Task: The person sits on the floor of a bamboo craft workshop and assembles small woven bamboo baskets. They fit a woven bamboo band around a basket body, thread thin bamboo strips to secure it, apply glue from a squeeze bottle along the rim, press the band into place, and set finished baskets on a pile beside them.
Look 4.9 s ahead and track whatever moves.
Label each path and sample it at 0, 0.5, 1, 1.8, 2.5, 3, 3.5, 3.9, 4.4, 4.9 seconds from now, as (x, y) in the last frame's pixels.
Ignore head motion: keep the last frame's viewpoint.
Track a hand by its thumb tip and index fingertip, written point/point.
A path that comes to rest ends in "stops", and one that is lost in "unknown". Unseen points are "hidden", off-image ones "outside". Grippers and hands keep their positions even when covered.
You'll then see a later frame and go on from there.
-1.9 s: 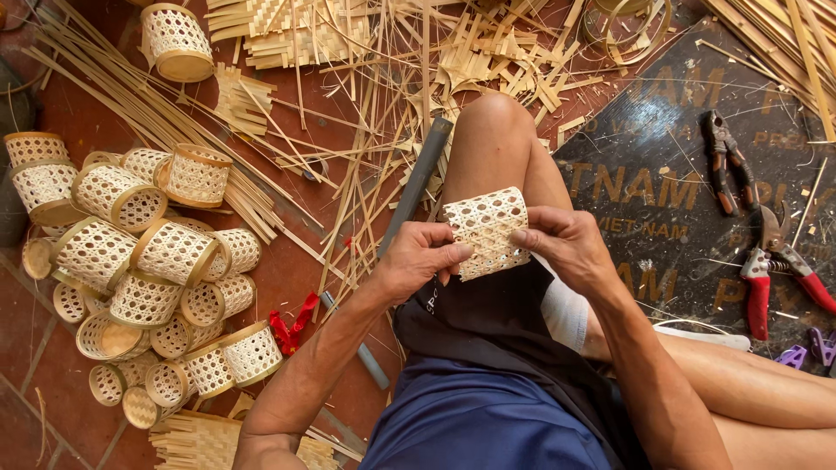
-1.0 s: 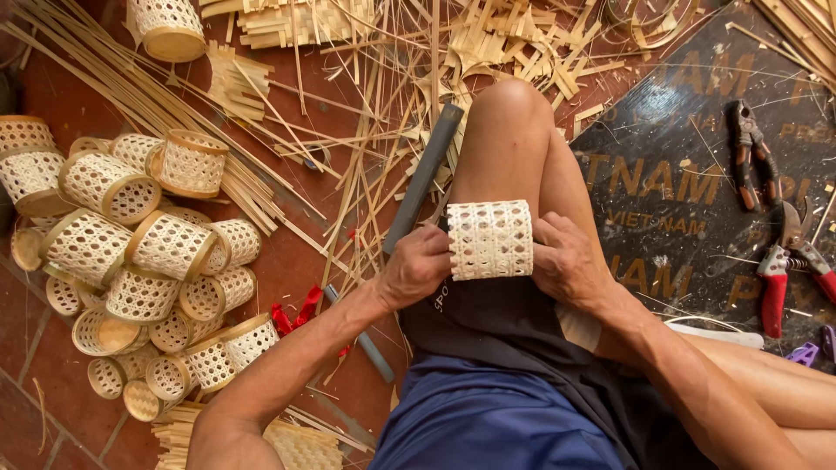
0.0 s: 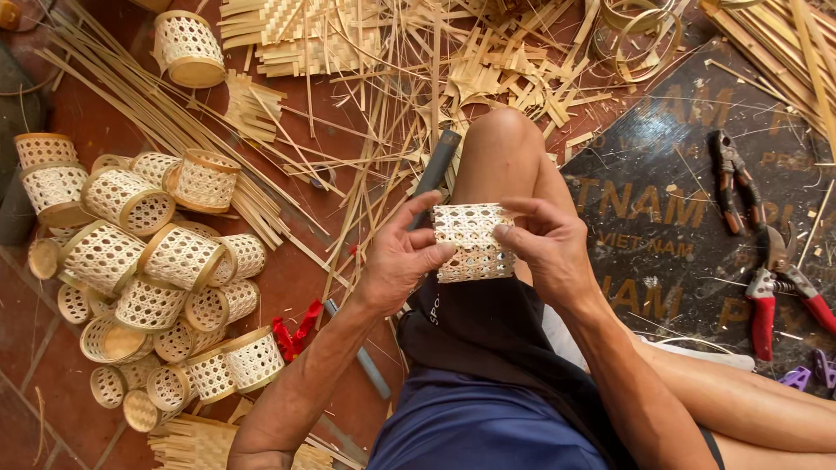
woven bamboo basket body: (473, 242) (468, 246) (464, 249) (459, 219) (470, 223) (470, 204) (468, 209) (466, 219) (445, 238) (445, 250)
thin bamboo rim ring: hidden hidden hidden hidden outside (609, 104) (484, 206) (473, 214) (451, 232) (448, 246)
left hand: (447, 247)/(437, 197) (455, 253)/(447, 196) (455, 255)/(443, 203) (435, 242)/(442, 200) (484, 261)/(456, 189) (487, 250)/(441, 169) (493, 246)/(439, 178) (494, 253)/(435, 197) (415, 234)/(424, 198) (411, 226)/(432, 212)
right hand: (500, 232)/(503, 203) (479, 258)/(476, 210) (467, 284)/(467, 220) (492, 250)/(488, 241) (500, 203)/(503, 207) outside (519, 197)/(511, 186) (498, 195)/(499, 185) (472, 212)/(468, 193) (463, 214)/(457, 209)

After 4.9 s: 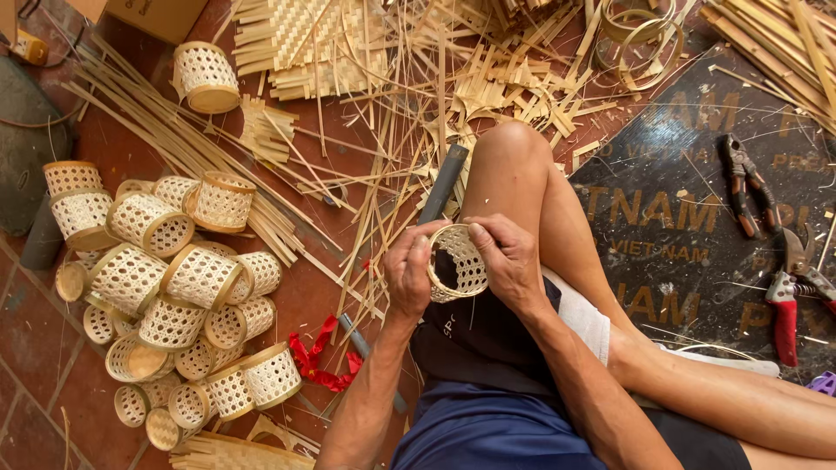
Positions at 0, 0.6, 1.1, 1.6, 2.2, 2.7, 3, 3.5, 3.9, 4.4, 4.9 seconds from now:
woven bamboo basket body: (456, 262) (438, 282) (542, 271) (708, 241) (689, 250) (689, 250) (689, 250) (689, 250) (689, 250) (673, 244) (671, 253)
thin bamboo rim ring: (458, 258) (436, 281) (546, 264) (679, 237) (682, 242) hidden hidden hidden hidden hidden hidden
thin bamboo rim ring: hidden hidden hidden hidden hidden (730, 277) (749, 291) (682, 277) (674, 267) (665, 251) (667, 255)
left hand: (422, 240)/(442, 225) (399, 267)/(416, 243) (491, 265)/(510, 234) (607, 170)/(612, 153) outside (706, 247)/(747, 225) (718, 287)/(761, 283) (663, 264)/(660, 241) (654, 246)/(653, 210) (659, 223)/(655, 219) (673, 210)/(682, 220)
right hand: (472, 227)/(467, 221) (475, 265)/(464, 259) (604, 278)/(592, 222) (695, 281)/(703, 255) (738, 305)/(763, 295) outside/(810, 269) (814, 317)/(748, 299) (724, 282)/(729, 264) (728, 268)/(740, 262) (714, 248)/(723, 248) (713, 248)/(716, 243)

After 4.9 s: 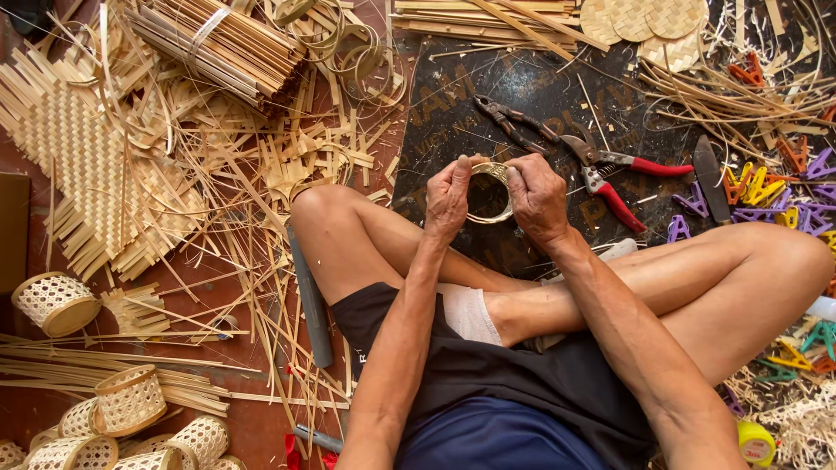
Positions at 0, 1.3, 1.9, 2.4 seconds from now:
left hand: (465, 159)/(485, 160) (465, 170)/(473, 163) (468, 208)/(462, 192) (477, 189)/(465, 160)
right hand: (507, 168)/(508, 164) (494, 167)/(490, 166) (518, 204)/(520, 200) (509, 183)/(520, 148)

